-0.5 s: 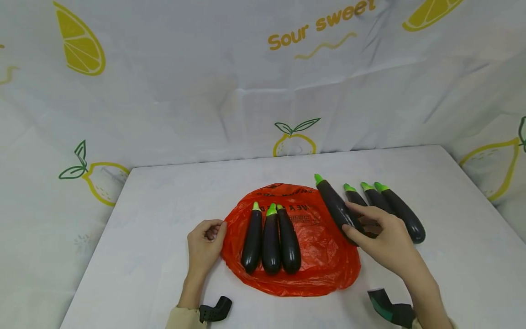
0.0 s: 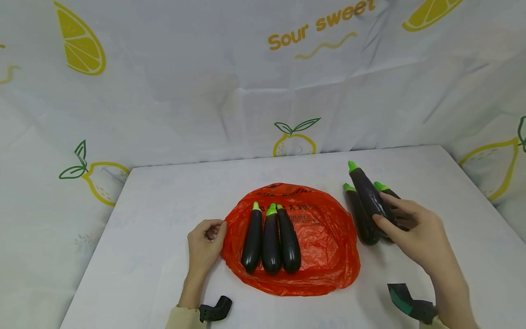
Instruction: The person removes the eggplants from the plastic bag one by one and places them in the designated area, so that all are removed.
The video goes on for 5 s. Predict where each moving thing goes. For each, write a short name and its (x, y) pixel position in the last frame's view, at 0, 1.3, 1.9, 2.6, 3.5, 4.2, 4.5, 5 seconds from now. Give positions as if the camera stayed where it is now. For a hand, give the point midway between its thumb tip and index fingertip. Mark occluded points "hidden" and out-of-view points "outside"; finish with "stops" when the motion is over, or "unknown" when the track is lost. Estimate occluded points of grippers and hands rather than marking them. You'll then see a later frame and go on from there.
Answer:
dark purple eggplant with green stem: (370, 196) (416, 192) (426, 199) (417, 204) (409, 199) stops
right hand: (385, 208) (436, 202) (443, 209) (440, 213) (444, 214) (438, 206) (430, 203) (410, 204)

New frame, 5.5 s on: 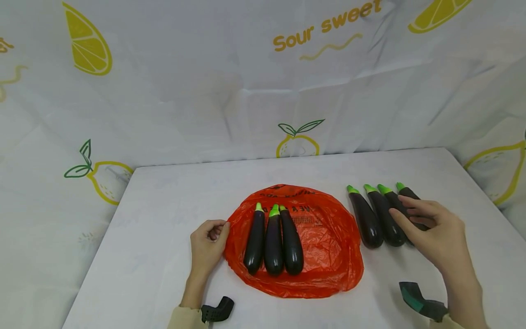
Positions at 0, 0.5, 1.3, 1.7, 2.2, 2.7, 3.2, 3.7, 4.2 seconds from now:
right hand: (402, 208) (399, 208) (388, 210) (371, 213) (343, 222) (316, 234) (298, 244) stops

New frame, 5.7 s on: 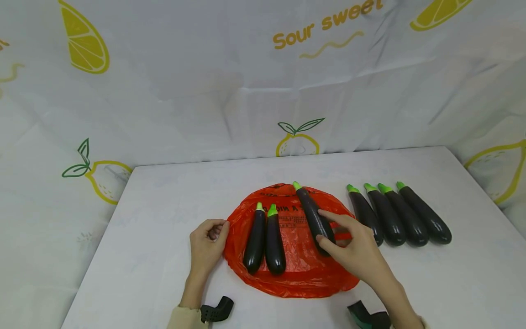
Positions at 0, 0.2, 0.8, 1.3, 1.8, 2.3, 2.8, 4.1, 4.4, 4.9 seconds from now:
dark purple eggplant with green stem: (316, 220) (326, 213) (350, 202) (377, 195) (401, 189) (425, 191) (434, 195) hidden (442, 206) (440, 207)
right hand: (325, 227) (335, 221) (361, 211) (389, 204) (414, 201) (438, 201) (450, 205) unknown

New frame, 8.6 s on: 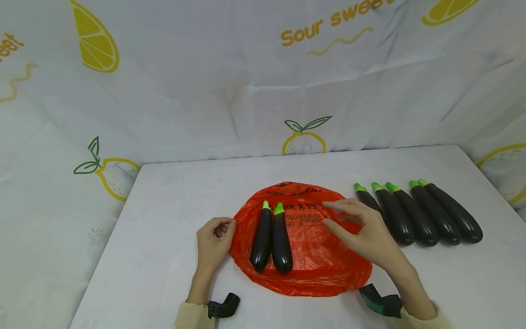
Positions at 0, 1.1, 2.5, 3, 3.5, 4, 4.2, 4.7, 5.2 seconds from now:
dark purple eggplant with green stem: (281, 239) (281, 239) (280, 241) (280, 241) (281, 241) (281, 241) (284, 240) (292, 237) (301, 239)
right hand: (331, 217) (288, 239) (281, 246) (281, 247) (281, 247) (282, 248) (285, 245) (294, 244) (304, 246)

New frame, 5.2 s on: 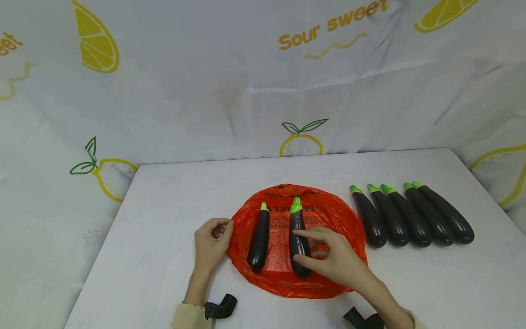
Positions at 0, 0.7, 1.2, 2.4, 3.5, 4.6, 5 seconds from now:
dark purple eggplant with green stem: (298, 239) (322, 247) (340, 257) (407, 296) (407, 293) (407, 288) (409, 288)
right hand: (301, 247) (324, 255) (346, 264) (412, 308) (413, 299) (415, 294) (418, 293)

